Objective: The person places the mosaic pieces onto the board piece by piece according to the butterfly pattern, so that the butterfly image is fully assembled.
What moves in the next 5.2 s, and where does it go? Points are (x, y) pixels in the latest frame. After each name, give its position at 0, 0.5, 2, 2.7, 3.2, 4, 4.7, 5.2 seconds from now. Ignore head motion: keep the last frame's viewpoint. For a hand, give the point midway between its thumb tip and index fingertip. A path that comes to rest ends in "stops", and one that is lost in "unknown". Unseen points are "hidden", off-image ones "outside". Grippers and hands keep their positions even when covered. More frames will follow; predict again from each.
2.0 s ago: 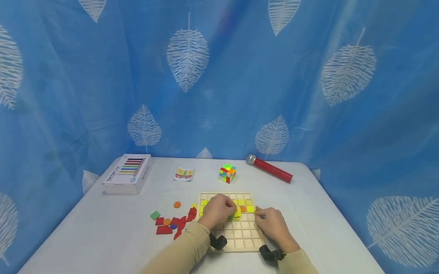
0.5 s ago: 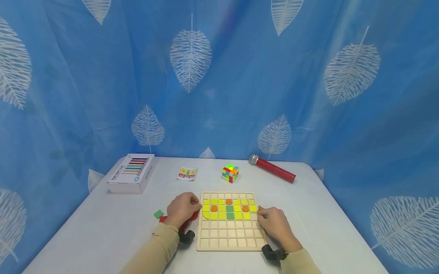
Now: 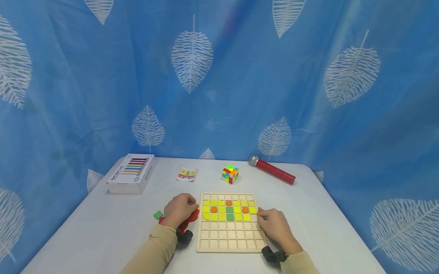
yellow quarter-circle tile: (198, 206) (198, 205) (250, 217) (256, 216) (257, 216) (253, 216) stops
left hand: (195, 207) (197, 208) (250, 214) (255, 218) (256, 218) (226, 212) (154, 210) (168, 221)

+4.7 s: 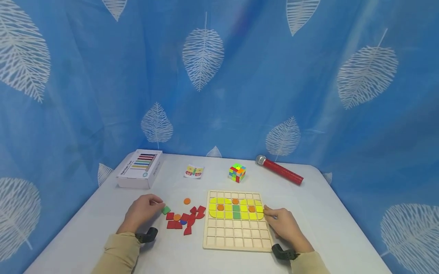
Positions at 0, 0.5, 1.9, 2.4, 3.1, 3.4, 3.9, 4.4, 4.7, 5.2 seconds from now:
red quarter-circle tile: (200, 215) (200, 215) (202, 215) (211, 220) stops
left hand: (163, 206) (176, 217) (202, 219) (211, 221) (214, 226) (214, 226) (214, 227) (201, 209) stops

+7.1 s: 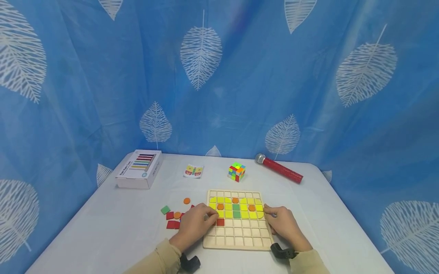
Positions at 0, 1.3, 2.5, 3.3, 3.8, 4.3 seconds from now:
red square tile: (169, 215) (170, 215) (218, 218) (230, 222) stops
left hand: (218, 219) (170, 218) (219, 217) (231, 222) (232, 225) (188, 205)

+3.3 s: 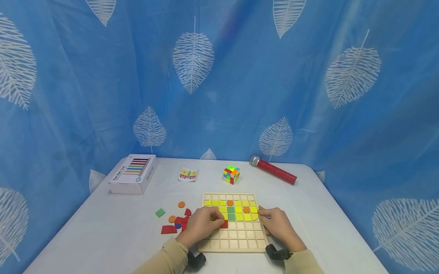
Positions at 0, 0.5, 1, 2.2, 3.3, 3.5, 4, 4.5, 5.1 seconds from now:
green square tile: (160, 212) (160, 212) hidden (161, 212) (199, 216) (218, 220) (233, 222) stops
left hand: (226, 224) (226, 227) (183, 208) (157, 213) (198, 215) (217, 218) (232, 221) (232, 223) (233, 225)

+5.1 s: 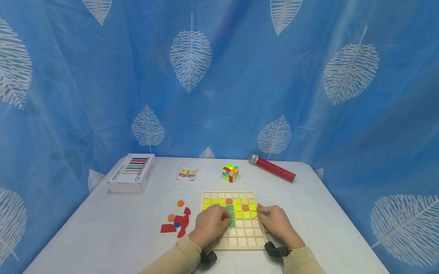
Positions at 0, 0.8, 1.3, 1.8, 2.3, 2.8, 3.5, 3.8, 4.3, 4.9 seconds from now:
red square tile: (178, 219) (178, 219) (178, 219) (178, 219) (177, 214) (193, 214) (239, 220) stops
left hand: (231, 223) (174, 211) (178, 221) (177, 222) (176, 214) (193, 214) (240, 219) (240, 221) (240, 224) (195, 208)

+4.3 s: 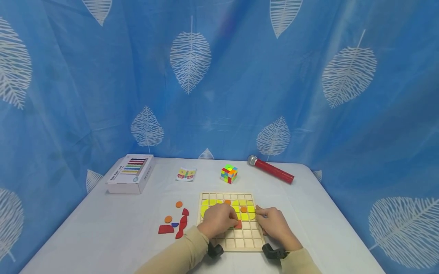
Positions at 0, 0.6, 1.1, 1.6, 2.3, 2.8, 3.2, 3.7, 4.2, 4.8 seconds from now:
red square tile: (163, 229) (163, 229) (163, 229) (161, 227) (190, 219) (239, 219) (245, 223) stops
left hand: (239, 225) (194, 209) (163, 230) (161, 227) (191, 219) (238, 217) (244, 222) (245, 225) (203, 213) (187, 214)

